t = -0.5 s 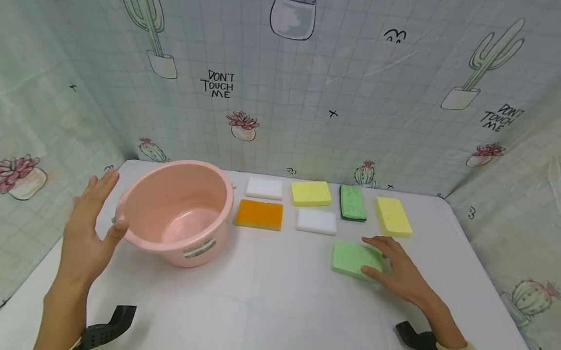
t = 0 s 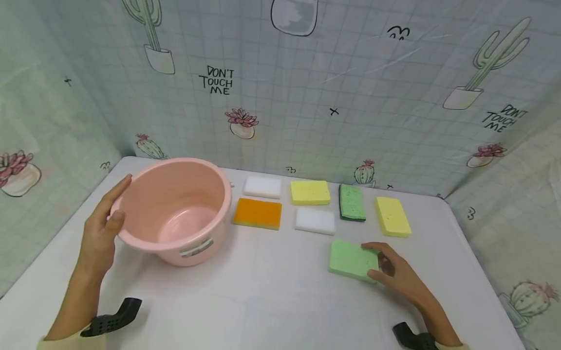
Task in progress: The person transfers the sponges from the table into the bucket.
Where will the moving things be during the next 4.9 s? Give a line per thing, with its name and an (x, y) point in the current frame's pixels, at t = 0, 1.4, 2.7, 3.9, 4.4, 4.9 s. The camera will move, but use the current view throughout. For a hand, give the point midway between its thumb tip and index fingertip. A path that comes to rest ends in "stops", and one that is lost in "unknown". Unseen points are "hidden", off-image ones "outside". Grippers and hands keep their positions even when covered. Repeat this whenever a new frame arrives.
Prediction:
large light green sponge: (353, 262) (350, 261) (319, 227) (265, 202) (241, 192) (211, 190)
right hand: (363, 258) (363, 262) (336, 230) (284, 204) (258, 193) (230, 189)

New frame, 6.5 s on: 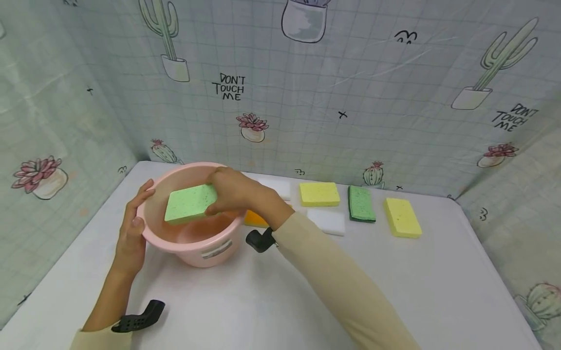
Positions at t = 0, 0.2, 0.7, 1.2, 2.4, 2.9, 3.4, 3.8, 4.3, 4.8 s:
large light green sponge: (192, 204) (192, 205) (191, 208) (191, 213) (202, 232) stops
right hand: (203, 202) (203, 203) (205, 206) (204, 213) (201, 210) (201, 208) (209, 202) (221, 200) (246, 190) (264, 203)

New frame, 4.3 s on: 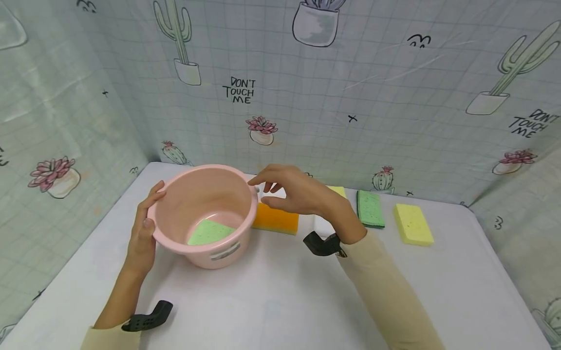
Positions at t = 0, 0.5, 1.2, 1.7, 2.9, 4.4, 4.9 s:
orange sponge: (276, 219) (276, 219) (276, 219) (276, 219) (276, 218) (292, 190) (277, 182)
right hand: (255, 193) (272, 206) (284, 218) (284, 219) (287, 222) (308, 195) (295, 185)

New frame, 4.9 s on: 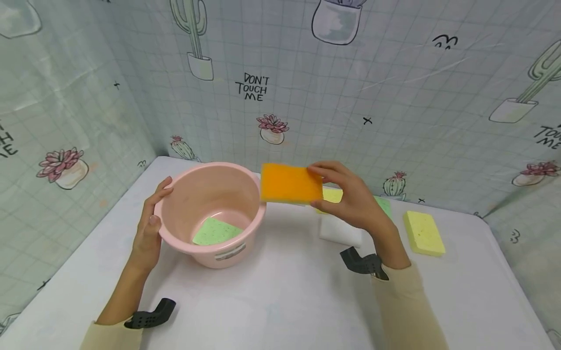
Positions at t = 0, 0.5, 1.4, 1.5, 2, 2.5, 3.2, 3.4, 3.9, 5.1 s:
orange sponge: (291, 184) (260, 184) (217, 198) (215, 199) (207, 207) (206, 210) (206, 212) (210, 224) (214, 231) (214, 231)
right hand: (309, 188) (277, 187) (233, 200) (231, 201) (219, 206) (217, 209) (212, 212) (212, 210) (225, 204) (271, 197)

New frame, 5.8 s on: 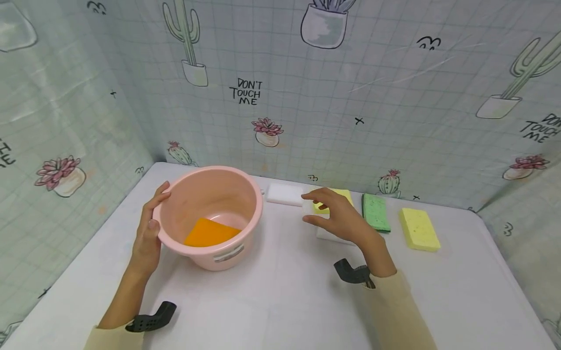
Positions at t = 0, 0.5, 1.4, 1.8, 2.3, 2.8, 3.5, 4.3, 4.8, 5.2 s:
white sponge: (330, 235) (330, 235) (330, 235) (337, 226) (334, 224) (335, 226) (333, 224) (328, 214) (316, 210) (301, 198)
right hand: (301, 210) (315, 218) (339, 232) (348, 235) (350, 234) (349, 236) (349, 236) (342, 225) (332, 218) (320, 206)

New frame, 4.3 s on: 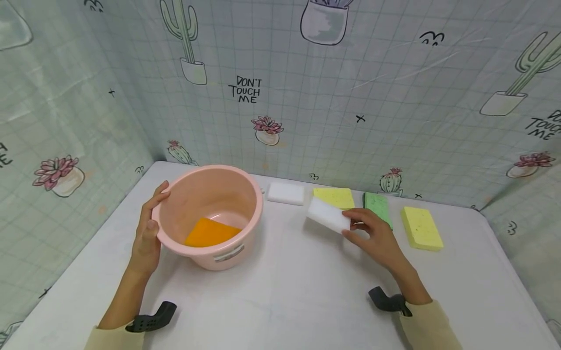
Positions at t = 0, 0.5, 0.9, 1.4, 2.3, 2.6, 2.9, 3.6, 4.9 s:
white sponge: (329, 216) (318, 208) (305, 194) (279, 188) (241, 184) (237, 181) (232, 178) (225, 178) (225, 215)
right hand: (343, 225) (333, 217) (321, 206) (298, 198) (260, 188) (255, 185) (249, 181) (236, 173) (239, 187)

